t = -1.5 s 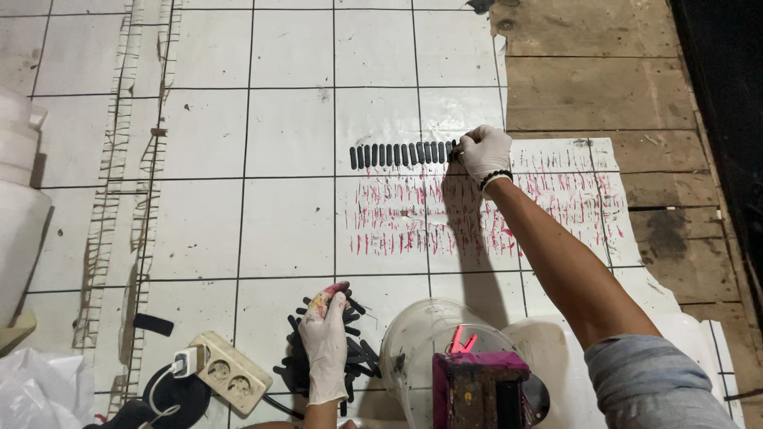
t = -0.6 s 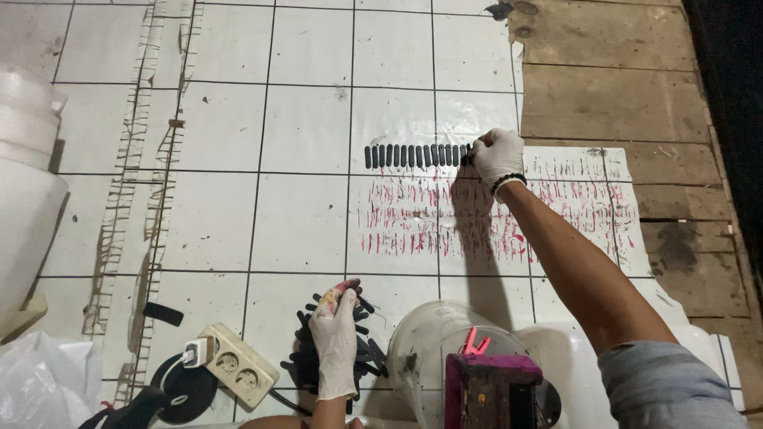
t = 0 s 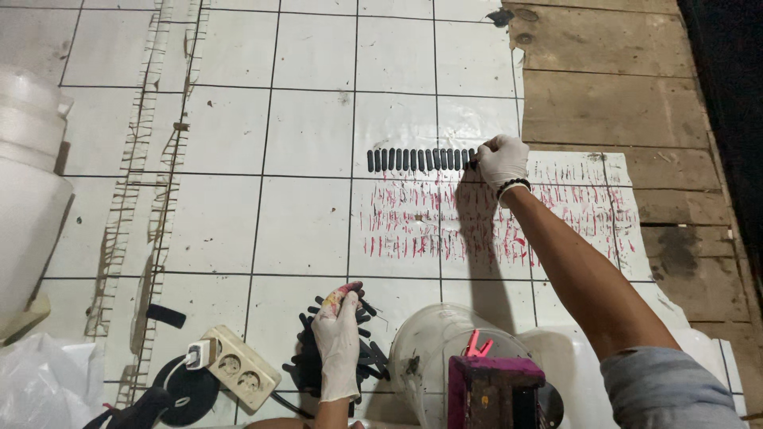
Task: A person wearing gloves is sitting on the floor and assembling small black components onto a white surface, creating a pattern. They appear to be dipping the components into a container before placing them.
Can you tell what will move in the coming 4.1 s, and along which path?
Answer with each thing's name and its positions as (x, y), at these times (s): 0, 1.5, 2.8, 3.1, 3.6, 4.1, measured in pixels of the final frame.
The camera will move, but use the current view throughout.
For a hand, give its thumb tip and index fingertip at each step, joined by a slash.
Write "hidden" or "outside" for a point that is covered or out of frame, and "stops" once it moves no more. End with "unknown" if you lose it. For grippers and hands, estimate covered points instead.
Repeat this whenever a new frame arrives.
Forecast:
stained white clothespin: (478, 156) outside outside outside outside outside
left hand: (350, 295)/(358, 285) outside outside (331, 404)/(334, 385) (327, 323)/(325, 302) (336, 359)/(340, 329)
right hand: (483, 147)/(483, 148) outside outside outside outside outside

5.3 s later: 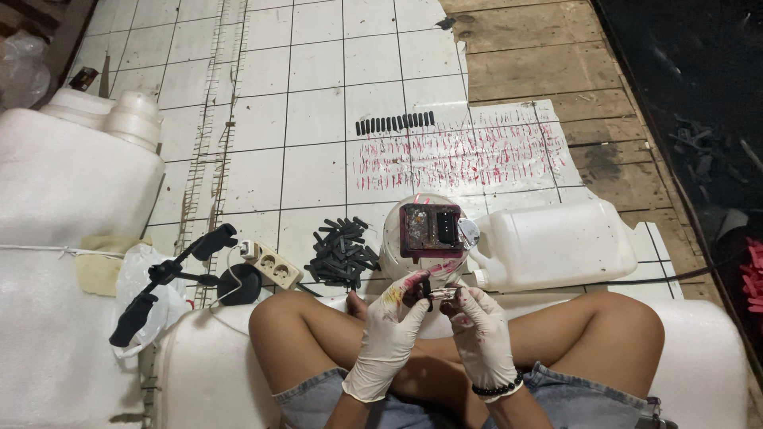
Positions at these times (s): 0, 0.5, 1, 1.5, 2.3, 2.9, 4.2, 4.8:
stained white clothespin: (444, 293) (443, 299) (445, 306) (473, 249) (455, 227) (470, 228) (487, 222) (462, 288)
small black oblong piece: (427, 293) (429, 296) (428, 303) (457, 248) (445, 228) (459, 228) (476, 230) (450, 281)
left hand: (427, 300)/(424, 276) (429, 303)/(426, 278) (436, 311)/(429, 294) (383, 274)/(383, 255) (355, 257)/(354, 248) (355, 256)/(357, 249) (354, 259)/(356, 249) (447, 300)/(437, 290)
right hand: (459, 297)/(456, 288) (458, 298)/(456, 296) (455, 312)/(456, 299) (481, 261)/(484, 251) (462, 231)/(465, 230) (476, 234)/(480, 231) (487, 218)/(490, 214) (475, 297)/(469, 279)

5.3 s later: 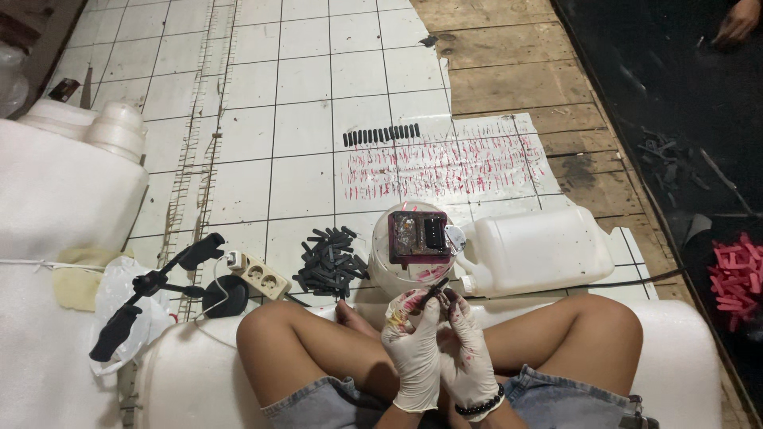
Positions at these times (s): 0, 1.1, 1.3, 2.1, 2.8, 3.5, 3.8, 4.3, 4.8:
stained white clothespin: (447, 300) (458, 331) (465, 317) (452, 313) (452, 316) (451, 324) (451, 325) (456, 319) (453, 236)
small black oblong piece: (434, 293) (447, 326) (440, 312) (432, 313) (432, 316) (432, 322) (434, 328) (443, 317) (442, 235)
left hand: (431, 301)/(424, 297) (446, 323)/(441, 321) (428, 312)/(425, 311) (425, 318)/(425, 312) (427, 316)/(426, 313) (423, 323)/(423, 321) (424, 325)/(415, 321) (422, 331)/(419, 286) (362, 283)/(360, 265)
right hand: (452, 311)/(451, 292) (461, 342)/(456, 313) (471, 333)/(477, 318) (462, 318)/(461, 308) (462, 320)/(457, 310) (456, 333)/(454, 315) (454, 333)/(453, 319) (464, 327)/(458, 315) (453, 243)/(455, 227)

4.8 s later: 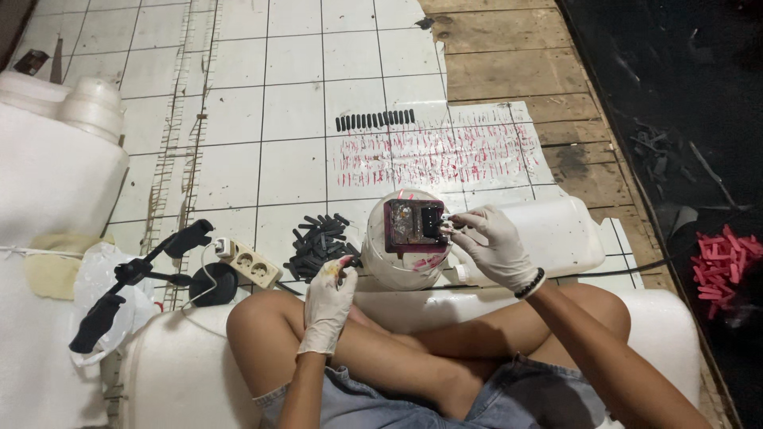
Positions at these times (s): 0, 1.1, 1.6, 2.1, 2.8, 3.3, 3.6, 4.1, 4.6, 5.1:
stained white clothespin: (448, 226) (444, 230) (450, 232) (449, 233) (465, 179) (438, 120) (427, 113) stops
small black oblong piece: (436, 225) (434, 231) (440, 236) (440, 237) (455, 184) (429, 121) (419, 115) stops
left hand: (354, 273)/(351, 255) (358, 274)/(353, 260) (361, 273)/(355, 259) (361, 273)/(354, 259) (335, 237)/(336, 226) (330, 195)/(330, 192) (325, 192)/(326, 189) stops
right hand: (448, 234)/(450, 218) (454, 231)/(453, 225) (460, 235)/(467, 229) (460, 239)/(459, 220) (468, 176)/(460, 174) (445, 115)/(442, 122) (431, 109)/(431, 111) (427, 106)/(427, 111) stops

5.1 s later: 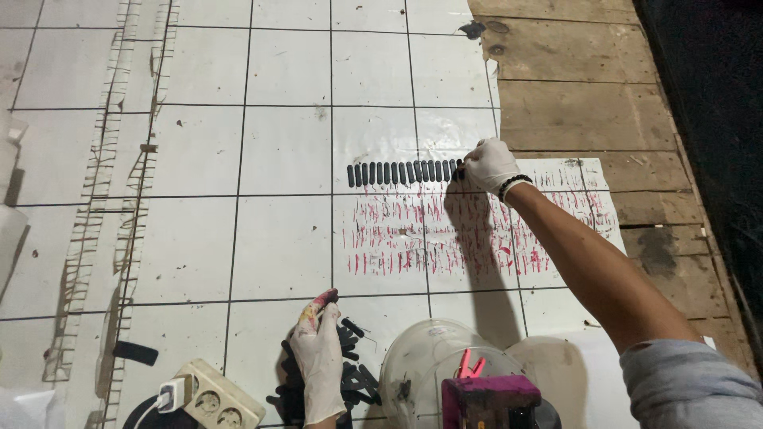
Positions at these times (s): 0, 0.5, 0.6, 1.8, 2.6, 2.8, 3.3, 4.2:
stained white clothespin: (465, 166) (467, 167) (467, 166) (555, 233) outside outside outside outside
small black oblong piece: hidden hidden hidden hidden hidden hidden (312, 346) outside
left hand: (332, 307)/(332, 292) (330, 307)/(331, 293) (330, 306)/(331, 293) (322, 309)/(324, 296) (323, 350)/(322, 335) (321, 345)/(324, 347) (319, 353)/(318, 338) outside
right hand: (470, 161)/(471, 166) (476, 159)/(470, 163) (476, 159)/(474, 167) (574, 224)/(566, 220) outside outside outside outside

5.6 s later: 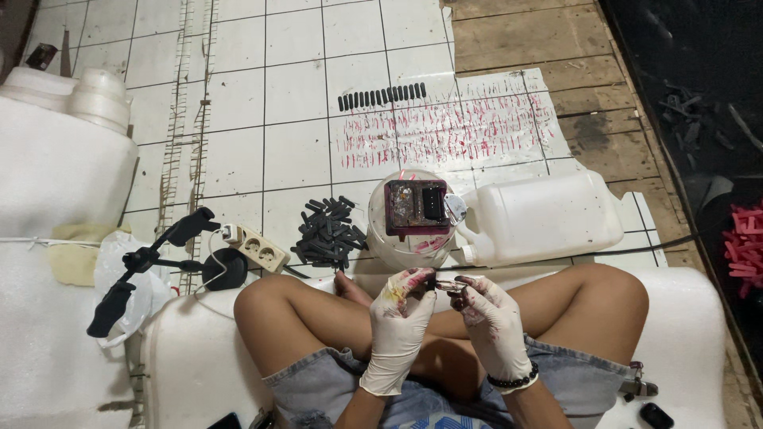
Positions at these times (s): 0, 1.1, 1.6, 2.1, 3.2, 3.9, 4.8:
stained white clothespin: (449, 286) (446, 290) (455, 202) (448, 199) (451, 203) (456, 258) (456, 281)
small black oblong piece: (432, 282) (434, 281) (440, 203) (437, 201) (441, 206) (451, 246) (434, 279)
left hand: (429, 289)/(429, 274) (434, 291)/(426, 268) (344, 234)/(338, 220) (334, 231)/(332, 222) (335, 232)/(335, 223) (419, 276)/(412, 263) (425, 282)/(425, 278)
right hand: (469, 293)/(463, 278) (458, 296)/(452, 284) (459, 208)/(462, 190) (456, 202)/(447, 188) (460, 206)/(466, 203) (467, 273)/(456, 254) (460, 287)/(462, 270)

